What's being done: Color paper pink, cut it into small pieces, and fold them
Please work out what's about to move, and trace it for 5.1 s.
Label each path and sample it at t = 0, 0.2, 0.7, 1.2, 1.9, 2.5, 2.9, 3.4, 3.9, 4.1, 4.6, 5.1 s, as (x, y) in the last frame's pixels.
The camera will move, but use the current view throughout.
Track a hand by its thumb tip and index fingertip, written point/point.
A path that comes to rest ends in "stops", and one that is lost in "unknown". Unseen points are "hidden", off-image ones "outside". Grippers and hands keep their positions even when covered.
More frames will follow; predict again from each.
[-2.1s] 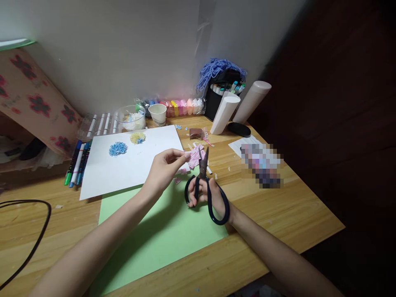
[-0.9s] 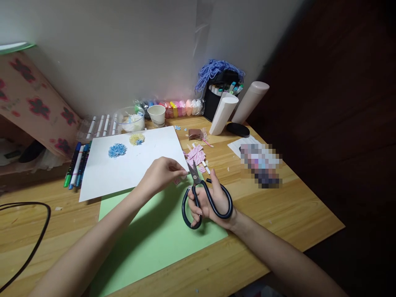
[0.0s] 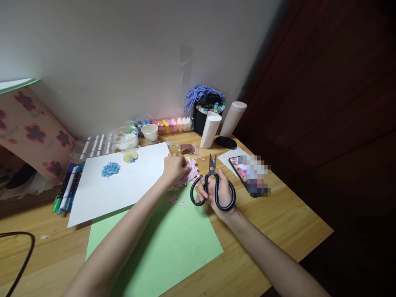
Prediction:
black-handled scissors: (212, 179) (212, 178) (199, 191) (197, 196) (195, 198) (196, 197) (197, 195) (195, 199) (195, 198) (194, 198) (196, 197) (213, 182)
pink colored paper strip: (190, 165) (192, 163) (185, 166) (183, 174) (181, 175) (181, 171) (182, 166) (182, 163) (185, 171) (184, 171) (185, 172) (195, 184)
left hand: (191, 166)/(185, 166) (191, 165)/(187, 166) (187, 170)/(179, 173) (182, 178)/(172, 181) (180, 180)/(171, 181) (178, 176)/(171, 178) (178, 170)/(173, 173) (177, 168)/(173, 171) (182, 175)/(180, 177) (183, 174)/(180, 177) (185, 175)/(179, 176) (198, 189)/(192, 190)
right hand: (221, 165)/(205, 184) (219, 165)/(203, 184) (208, 183)/(190, 203) (205, 192)/(192, 209) (204, 195)/(191, 212) (193, 197)/(192, 207) (205, 191)/(191, 207) (206, 199)/(187, 210) (203, 199)/(190, 211) (197, 199)/(191, 211) (204, 191)/(190, 208) (195, 182)/(199, 185)

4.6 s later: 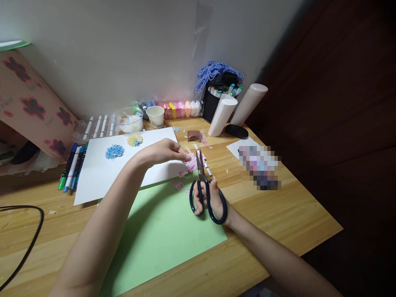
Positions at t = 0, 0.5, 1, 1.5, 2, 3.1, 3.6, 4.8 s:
black-handled scissors: (204, 185) (223, 171) (202, 188) (203, 186) (203, 188) (219, 173) (227, 165) (207, 180)
pink colored paper strip: (193, 158) (203, 171) (195, 153) (196, 157) (194, 157) hidden hidden hidden
left hand: (193, 161)/(186, 162) (207, 177)/(199, 177) (193, 155)/(189, 159) (193, 159)/(192, 163) (192, 159)/(192, 163) (198, 156)/(196, 155) (204, 161)/(203, 159) (198, 149)/(196, 151)
right hand: (214, 180)/(196, 195) (204, 169)/(207, 173) (208, 182)/(192, 196) (212, 189)/(194, 199) (202, 189)/(196, 200) (228, 155)/(211, 177) (215, 160)/(212, 168) (214, 176)/(196, 189)

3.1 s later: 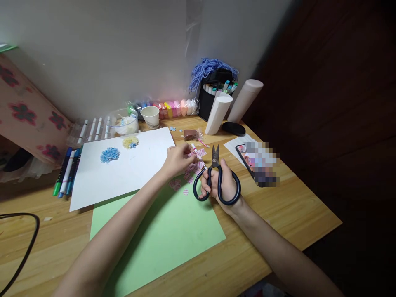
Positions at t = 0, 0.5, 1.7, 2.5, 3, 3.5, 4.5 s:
black-handled scissors: (215, 172) (223, 164) (203, 181) (204, 181) (201, 184) (201, 183) (204, 180)
pink colored paper strip: (197, 154) (202, 158) (196, 148) (193, 152) (190, 148) (192, 153) (189, 150)
left hand: (195, 156)/(192, 155) (200, 161)/(199, 159) (193, 149)/(191, 152) (195, 153)/(191, 156) (190, 150)/(183, 155) (197, 155)/(188, 160) (189, 152)/(182, 156)
right hand: (223, 154)/(207, 177) (210, 159)/(209, 167) (210, 176)/(193, 189) (206, 179)/(199, 191) (214, 180)/(194, 194) (210, 183)/(194, 195) (200, 176)/(198, 189)

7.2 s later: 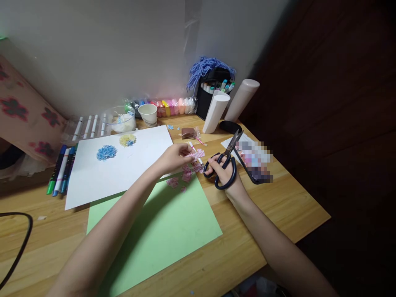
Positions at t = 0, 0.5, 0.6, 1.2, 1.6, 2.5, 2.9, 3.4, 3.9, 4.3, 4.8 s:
black-handled scissors: (226, 158) (200, 177) (199, 179) (200, 178) (201, 176) (201, 179) (201, 178) (199, 181) (200, 179) (222, 159) (222, 160)
pink colored paper piece: (197, 154) (192, 142) (192, 142) (194, 148) (190, 147) (192, 149) (189, 147) (192, 151) (189, 148) (190, 150) (202, 161)
left hand: (194, 158)/(194, 158) (192, 142)/(186, 147) (193, 143)/(186, 147) (198, 149)/(191, 154) (192, 149)/(186, 154) (196, 149)/(188, 154) (188, 146)/(184, 151) (194, 152)/(189, 155) (193, 148)/(187, 153) (195, 152)/(188, 153) (207, 158)/(200, 162)
right hand: (206, 157)/(211, 163) (209, 171)/(193, 187) (207, 177)/(192, 190) (207, 180)/(196, 190) (200, 175)/(195, 187) (203, 177)/(194, 190) (204, 174)/(194, 189) (208, 180)/(192, 193) (200, 177)/(193, 189) (211, 154)/(207, 163) (205, 162)/(205, 164)

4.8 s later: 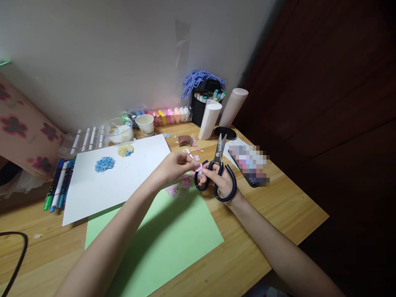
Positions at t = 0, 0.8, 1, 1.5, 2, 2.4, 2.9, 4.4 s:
black-handled scissors: (217, 167) (184, 202) (171, 207) stops
pink colored paper piece: (199, 168) (158, 201) (154, 199) (153, 202) (160, 200) (160, 201) (160, 204) (159, 204)
left hand: (204, 165)/(197, 169) (154, 200)/(156, 203) (152, 196)/(154, 201) (152, 199)/(152, 202) (157, 202)/(161, 202) (159, 203)/(162, 204) (159, 207)/(159, 206) (156, 209)/(156, 210)
right hand: (201, 169)/(203, 171) (189, 208)/(187, 197) (173, 199)/(171, 198) (151, 204)/(156, 204) (161, 200)/(162, 201) (162, 203)/(162, 201) (159, 206)/(161, 205) (158, 205)/(163, 203)

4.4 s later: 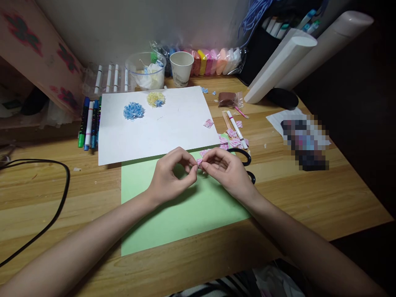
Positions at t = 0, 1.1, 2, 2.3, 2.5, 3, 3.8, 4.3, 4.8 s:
pink colored paper piece: (199, 163) (201, 164) (192, 180) (192, 181) (193, 181) (195, 182) (189, 169) (179, 147) (182, 148)
left hand: (196, 168)/(196, 168) (190, 168)/(191, 165) (193, 183)/(196, 184) (193, 180)/(195, 184) (193, 180)/(195, 184) (194, 183)/(193, 185) (185, 165)/(188, 172) (176, 144)/(177, 151) (180, 147)/(181, 154)
right hand: (199, 164)/(203, 163) (200, 166)/(206, 169) (194, 179)/(196, 179) (193, 178)/(196, 178) (194, 178)/(196, 179) (194, 178)/(196, 178) (190, 166)/(193, 169) (179, 142)/(184, 146) (183, 148)/(185, 147)

